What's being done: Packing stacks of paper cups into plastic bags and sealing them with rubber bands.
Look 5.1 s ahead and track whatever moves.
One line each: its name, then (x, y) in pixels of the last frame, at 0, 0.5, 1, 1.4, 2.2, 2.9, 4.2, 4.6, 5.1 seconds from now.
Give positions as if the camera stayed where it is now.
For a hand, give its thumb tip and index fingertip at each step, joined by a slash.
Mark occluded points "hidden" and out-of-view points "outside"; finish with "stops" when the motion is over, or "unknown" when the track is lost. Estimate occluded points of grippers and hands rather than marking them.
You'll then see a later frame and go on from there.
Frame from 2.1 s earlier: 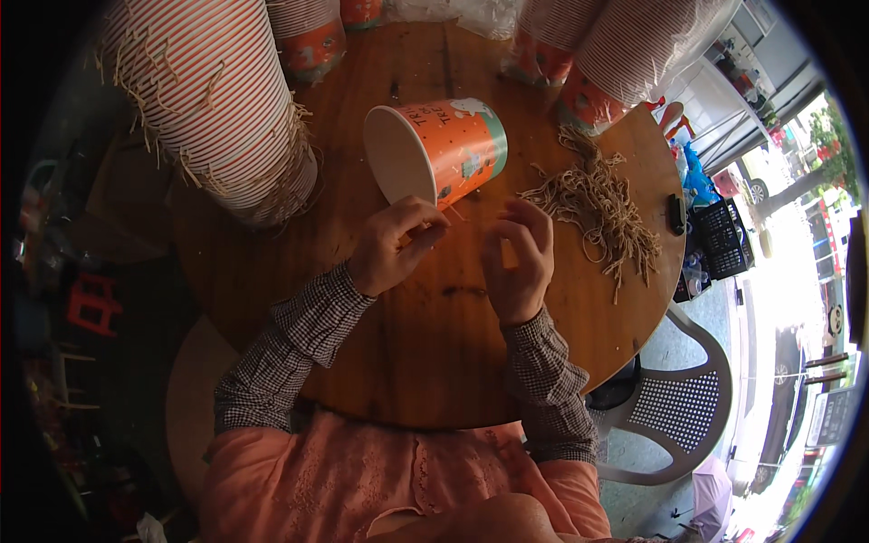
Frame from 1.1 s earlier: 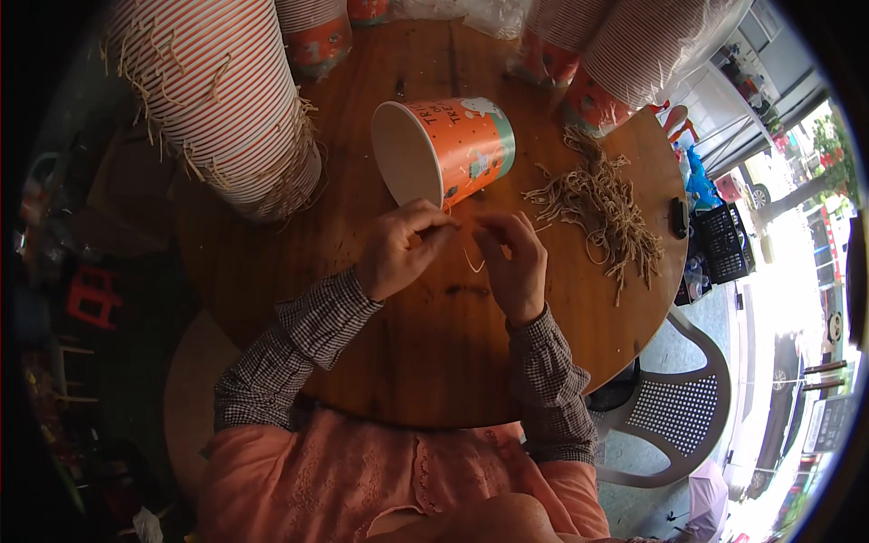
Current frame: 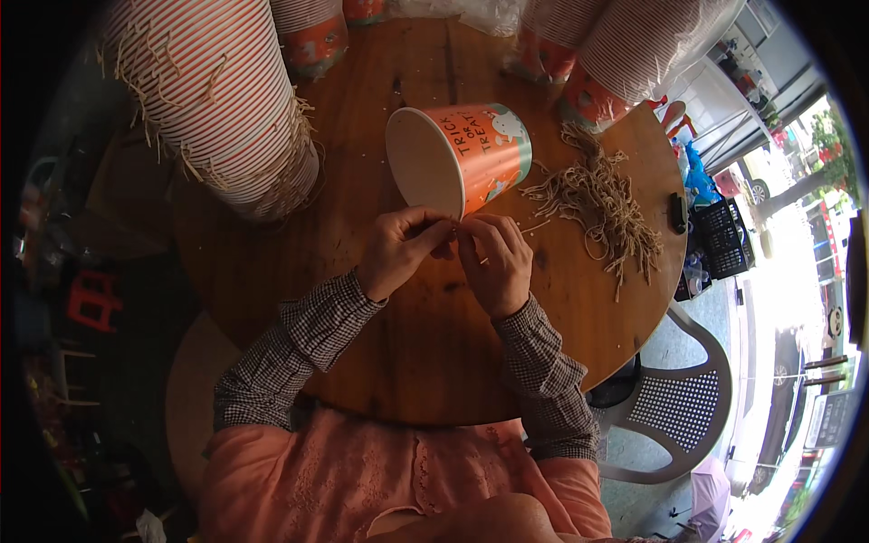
orange Halloween paper bucket: (459, 157) (454, 152) (453, 148) (465, 162) (468, 148) (471, 166) (478, 160) (491, 182) (496, 207)
piece of tan twine: (459, 225) (456, 222) (449, 227) (454, 227) (461, 225) (470, 241) (405, 279) (417, 295) (461, 293)
left hand: (449, 225)/(456, 224) (448, 232)/(449, 222) (444, 239)/(447, 229) (442, 222)/(452, 228) (444, 225)/(450, 224) (450, 236)/(453, 242) (427, 217)/(430, 238) (427, 226)/(435, 243) (444, 238)/(444, 238)
right hand: (467, 232)/(469, 224) (464, 237)/(468, 230) (463, 235)/(463, 230) (462, 235)/(464, 221) (482, 223)/(482, 220) (486, 235)/(488, 230) (408, 322)/(407, 320) (421, 361)/(419, 359) (459, 343)/(455, 346)

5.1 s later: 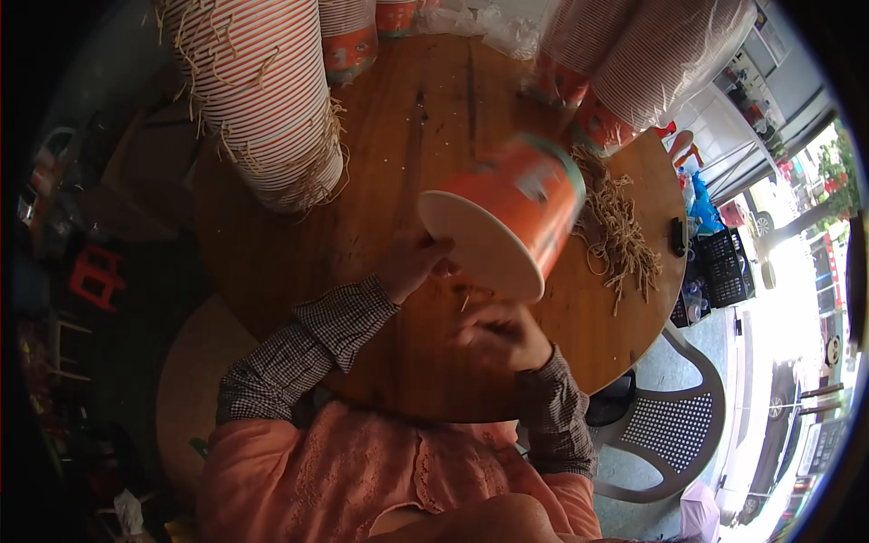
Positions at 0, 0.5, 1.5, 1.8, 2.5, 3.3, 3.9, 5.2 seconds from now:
orange Halloween paper bucket: (505, 217) (500, 213) (490, 221) (447, 195) (441, 169) (441, 169) (441, 169) (470, 213)
piece of tan twine: (468, 292) (512, 226) (530, 179) (548, 153) (495, 202) (499, 230) (503, 232) (523, 265)
left hand: (456, 241)/(455, 242) (439, 208)/(447, 203) (429, 221)/(426, 218) (394, 174)/(386, 167) (503, 245)/(491, 252) (488, 254)/(461, 251) (483, 252)/(475, 243) (481, 278)/(500, 253)
right hand: (464, 336)/(460, 340) (573, 244)/(551, 236) (605, 190)/(564, 175) (628, 184)/(599, 151) (560, 221)/(534, 192) (492, 264)/(492, 263) (504, 259)/(505, 261) (519, 294)/(511, 286)

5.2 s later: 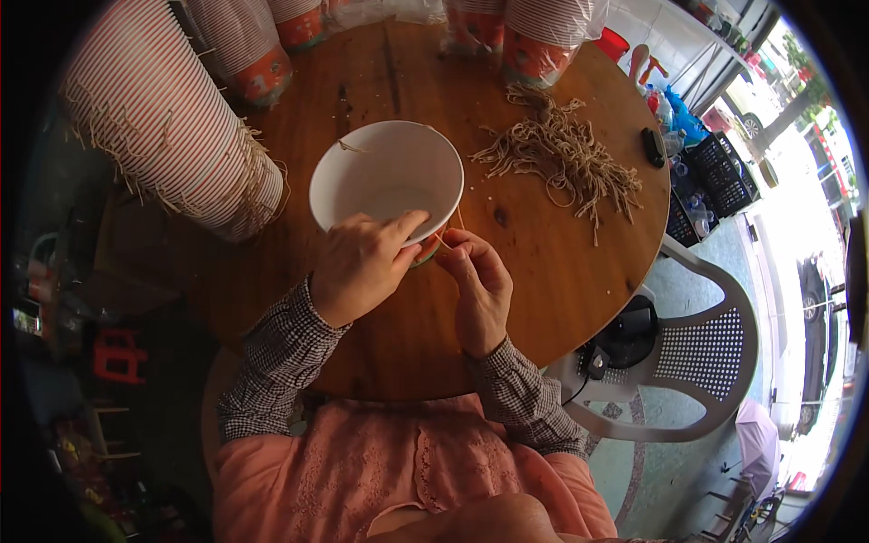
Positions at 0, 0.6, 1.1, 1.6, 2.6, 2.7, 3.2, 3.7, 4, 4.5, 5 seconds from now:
orange Halloween paper bucket: (387, 185) (387, 183) (399, 184) (407, 176) (411, 134) (409, 128) stops
piece of tan twine: (459, 220) (459, 219) (472, 199) (434, 217) (423, 143) (424, 131) (422, 131) (419, 129) (409, 127) (407, 103) (414, 108)
left hand: (415, 245)/(425, 214) (415, 244)/(428, 213) (422, 247)/(428, 237) (421, 236)/(412, 233) (409, 150)/(412, 141) (411, 147)/(415, 142) (408, 136)/(409, 138) (410, 138)/(413, 135) (396, 129)/(402, 126) (408, 135)/(412, 127) (397, 133)/(400, 123)
right hand: (463, 251)/(454, 245) (457, 243)/(449, 238) (490, 219)/(494, 211) (438, 172)/(430, 161) (424, 132)/(429, 135) (424, 124)/(431, 131) (454, 108)/(451, 97) (436, 121)/(436, 116) (444, 119)/(446, 113) (421, 118)/(415, 113) (416, 134)/(415, 124)

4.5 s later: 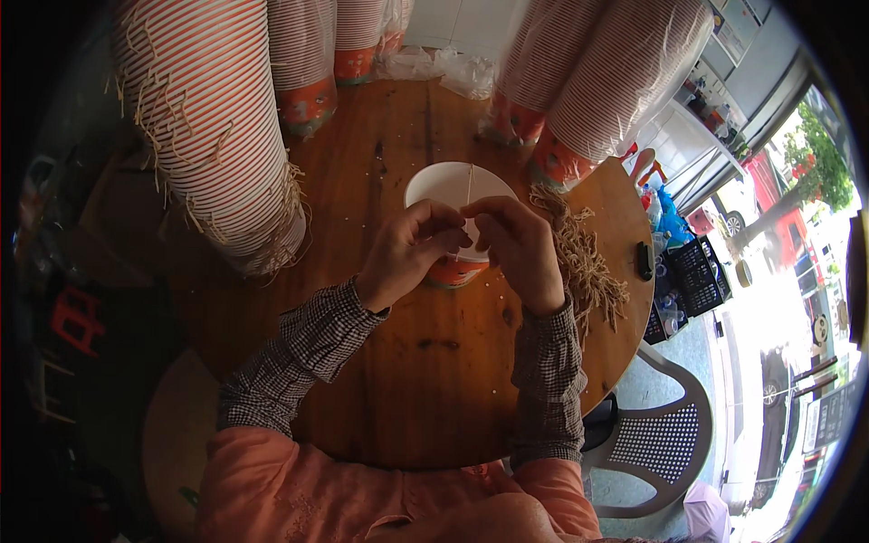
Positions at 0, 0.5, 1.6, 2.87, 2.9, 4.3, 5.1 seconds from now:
orange Halloween paper bucket: (459, 217) (460, 218) (465, 224) (466, 236) (466, 237) (474, 246) (465, 217)
piece of tan twine: (467, 204) (471, 209) (476, 207) (465, 243) (465, 244) (464, 230) (521, 220)
left hand: (461, 235)/(464, 227) (449, 228)/(453, 219) (456, 231)/(459, 231) (445, 255)/(444, 248) (446, 257)/(444, 250) (461, 243)/(456, 237) (448, 272)/(448, 258)
right hand: (478, 223)/(472, 215) (467, 234)/(466, 223) (470, 234)/(467, 225) (493, 228)/(490, 223) (493, 226)/(491, 222) (479, 232)/(480, 222) (537, 209)/(538, 197)

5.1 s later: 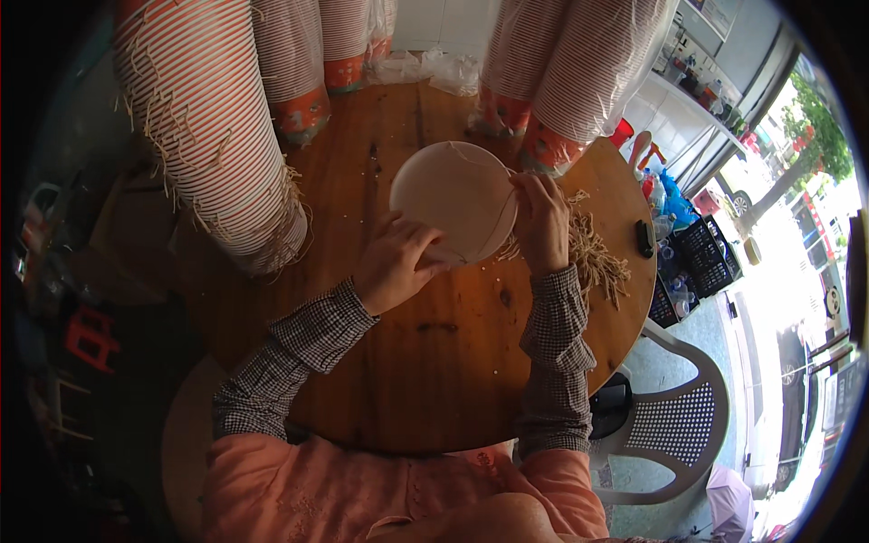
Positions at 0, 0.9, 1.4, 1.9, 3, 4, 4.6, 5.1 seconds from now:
orange Halloween paper bucket: (454, 202) (416, 212) (469, 21) outside hidden hidden hidden hidden
left hand: (442, 256)/(440, 241) (461, 231)/(447, 224) outside unknown
right hand: (522, 189)/(522, 177) (424, 339)/(413, 319) (435, 333)/(429, 321) (429, 340)/(422, 329) (432, 327)/(427, 322) (452, 309)/(450, 300) (471, 270)/(468, 267) (303, 166)/(309, 148)

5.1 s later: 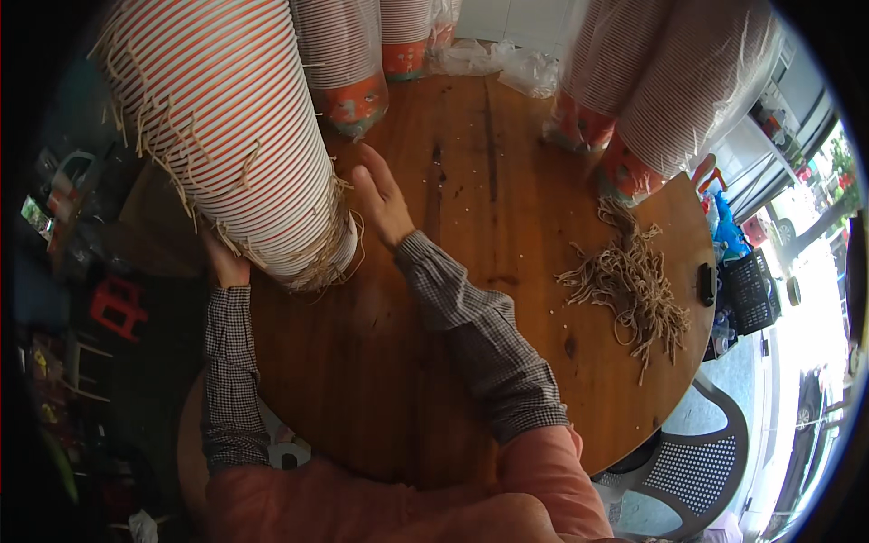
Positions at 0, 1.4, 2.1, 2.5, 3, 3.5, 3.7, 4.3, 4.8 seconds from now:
tall stack of paper buckets with twine handles: (238, 143) (334, 141) (301, 122) (301, 122) (301, 122) (321, 97) (319, 102) (242, 78) (456, 16)
left hand: (198, 221)/(211, 205) (273, 244)/(284, 229) unknown
right hand: (349, 176)/(357, 151) (445, 225)/(436, 205) (462, 270)/(457, 263) (451, 261)/(453, 250) (438, 254)/(460, 203) (444, 230)/(459, 176) (508, 56)/(531, 11) unknown

